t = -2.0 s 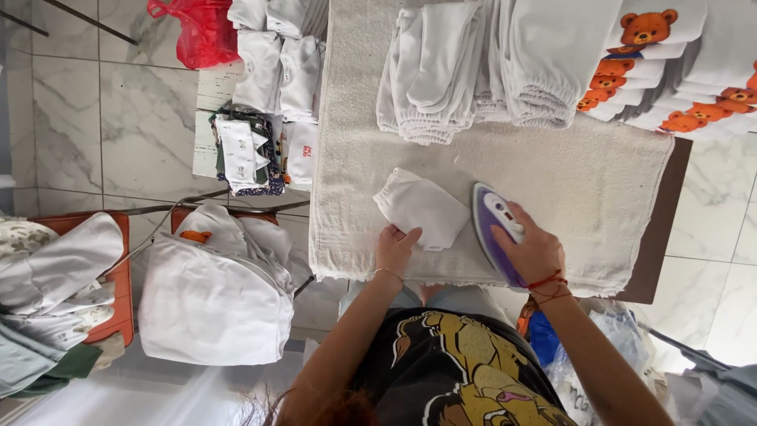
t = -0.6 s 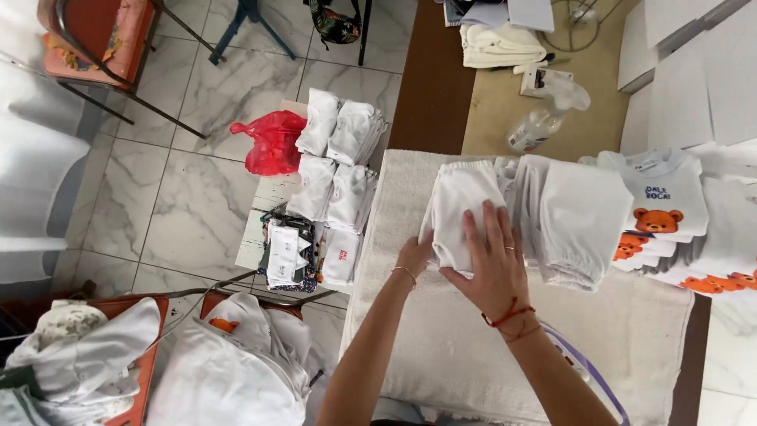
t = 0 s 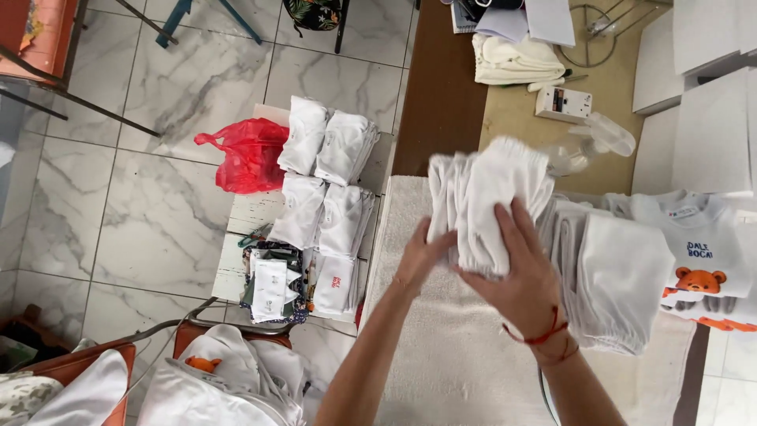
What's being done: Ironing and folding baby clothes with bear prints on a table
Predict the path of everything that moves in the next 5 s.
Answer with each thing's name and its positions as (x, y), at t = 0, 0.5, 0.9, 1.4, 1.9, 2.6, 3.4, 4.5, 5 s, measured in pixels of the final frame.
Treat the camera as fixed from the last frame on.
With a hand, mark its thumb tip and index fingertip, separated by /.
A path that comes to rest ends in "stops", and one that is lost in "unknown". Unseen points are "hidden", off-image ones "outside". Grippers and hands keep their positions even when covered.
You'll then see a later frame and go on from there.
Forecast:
folded white baby pants: (503, 201) (449, 95) (464, 89) (464, 89) (464, 89) (464, 89) (464, 89) hidden hidden
stack of small white pants: (483, 213) (447, 106) (441, 111) stops
stack of larger white pants: (606, 275) (606, 275) (582, 271) (570, 264) (530, 277) (529, 271) (588, 124) outside outside
left hand: (461, 229)/(448, 226) (416, 194)/(415, 182) (526, 258)/(525, 261) (529, 235)/(524, 248) (497, 254)/(476, 233) (484, 257)/(487, 258) (527, 193)/(507, 193) outside outside
right hand: (450, 266)/(491, 207) (423, 162)/(452, 95) (622, 302)/(651, 279) (601, 292)/(612, 268) (593, 172)/(690, 121) (556, 303)/(572, 242) (558, 138)/(578, 115) outside outside

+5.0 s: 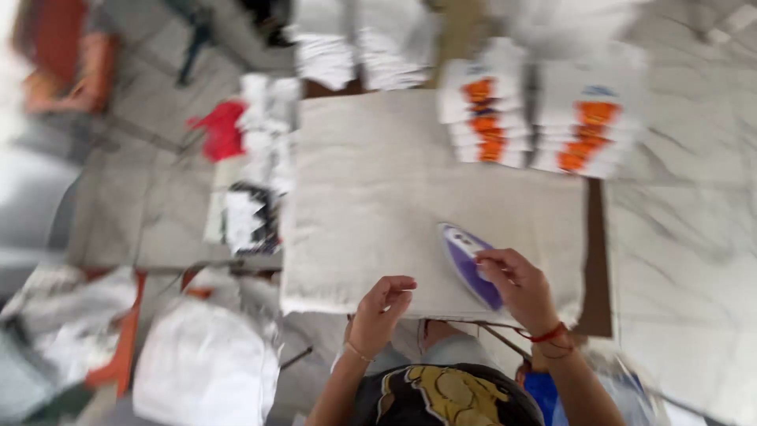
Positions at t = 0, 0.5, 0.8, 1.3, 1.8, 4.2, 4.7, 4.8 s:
white blanket with bear print: (203, 364) (203, 364) (203, 364) (209, 402) outside hidden outside outside
left hand: (407, 296)/(412, 283) (240, 368)/(243, 363) (227, 350)/(216, 357) (218, 363)/(221, 363) outside unknown
right hand: (485, 266)/(476, 260) (223, 353)/(221, 349) (183, 392)/(192, 386) (183, 376)/(196, 368) (142, 409)/(150, 397) outside/(147, 411) outside outside

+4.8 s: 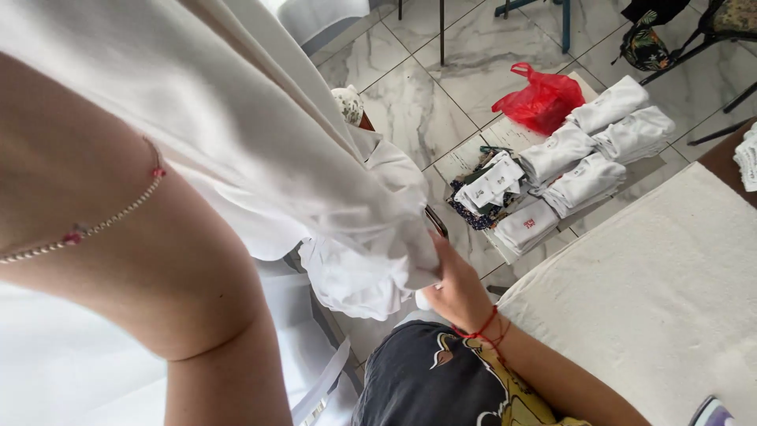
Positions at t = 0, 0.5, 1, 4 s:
white blanket with bear print: (272, 142) (293, 221) (358, 244) (567, 339)
right hand: (420, 277)/(424, 235) (467, 244)/(461, 238) (396, 241)/(409, 231) outside

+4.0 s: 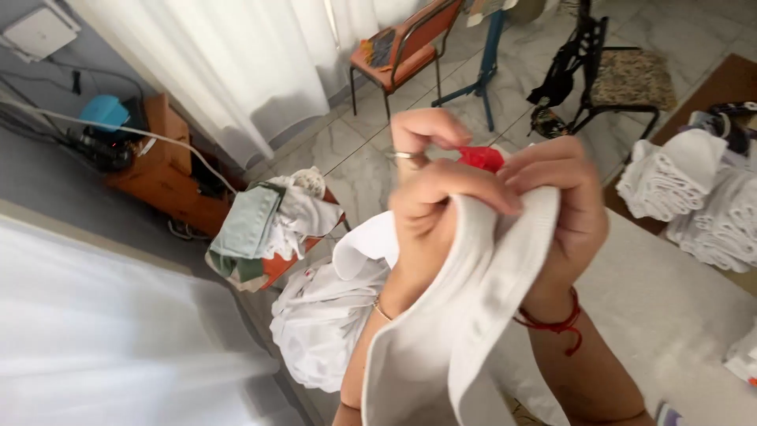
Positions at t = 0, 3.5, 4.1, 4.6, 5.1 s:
white blanket with bear print: (455, 308) (663, 267) (603, 339) (548, 380) (544, 375)
left hand: (49, 239)/(112, 206) (685, 125)/(672, 130) (537, 289)/(552, 289) (457, 380)/(470, 383) (512, 277)/(495, 276)

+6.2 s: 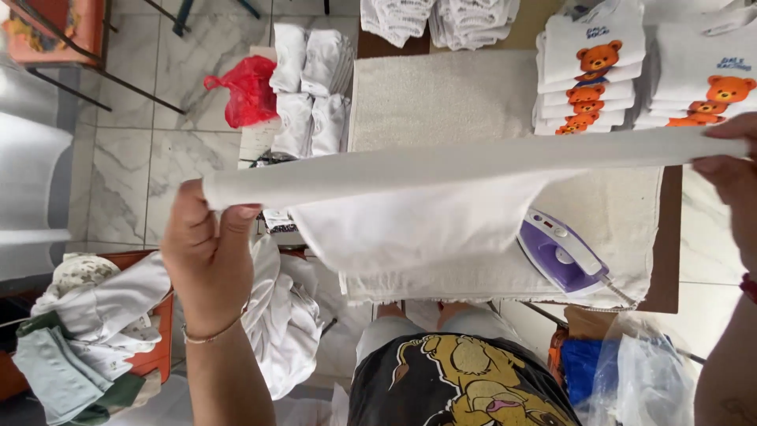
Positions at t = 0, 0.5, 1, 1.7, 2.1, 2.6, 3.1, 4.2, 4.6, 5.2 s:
purple and white iron: (561, 251) (561, 251) (561, 251) (561, 251) (561, 251) (561, 251) (545, 257) (443, 221) (396, 240) (442, 171)
white blanket with bear print: (426, 201) (433, 216) (433, 214) (433, 209) (433, 209) (433, 209) (433, 209) (431, 204) (438, 206) (430, 214)
stack of Dale Boca bear shirts: (588, 73) (588, 73) (588, 73) (603, 74) (595, 82) (592, 91) stops
left hand: (245, 198)/(235, 194) (349, 301)/(355, 293) (357, 290)/(344, 288) (400, 264)/(398, 251) (374, 252)/(371, 240) (365, 176)/(349, 168) (363, 169)/(352, 155) (349, 289)/(338, 289) (346, 296)/(346, 296) (348, 297)/(347, 297)
right hand: (700, 149)/(708, 136) (530, 304)/(518, 298) (524, 303)/(523, 298) (614, 90)/(598, 55) (602, 88)/(600, 34) (544, 201)/(563, 189) (539, 253)/(554, 226) (430, 227)/(428, 198) (381, 248)/(375, 225) (429, 169)/(435, 145)

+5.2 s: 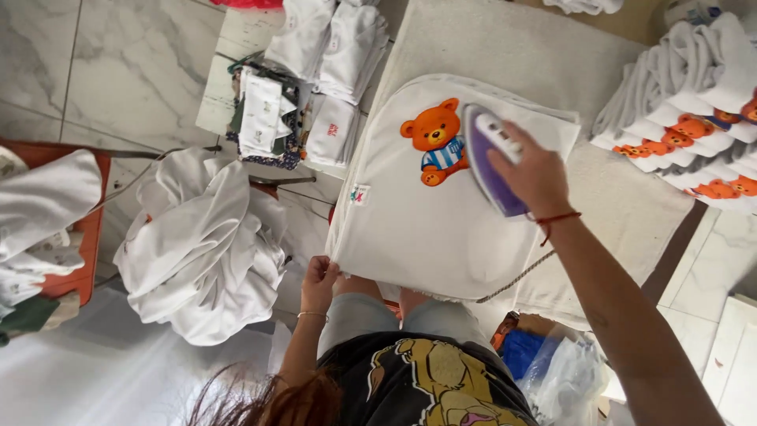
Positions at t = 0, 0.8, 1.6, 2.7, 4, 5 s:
purple and white iron: (496, 160) (624, 239) (624, 239) (455, 255) (619, 265) (619, 265)
white blanket with bear print: (444, 192) (459, 195) (558, 261) (454, 206) (454, 215) (468, 171)
left hand: (333, 265)/(332, 265) (419, 104)/(414, 76) (448, 247)/(451, 276) (368, 278)/(357, 281) (380, 284)/(349, 240) (439, 139)/(444, 127)
right hand: (484, 153)/(498, 125) (620, 244)/(671, 235) outside (452, 281)/(446, 258) (518, 313)/(511, 300) (526, 169)/(536, 150)

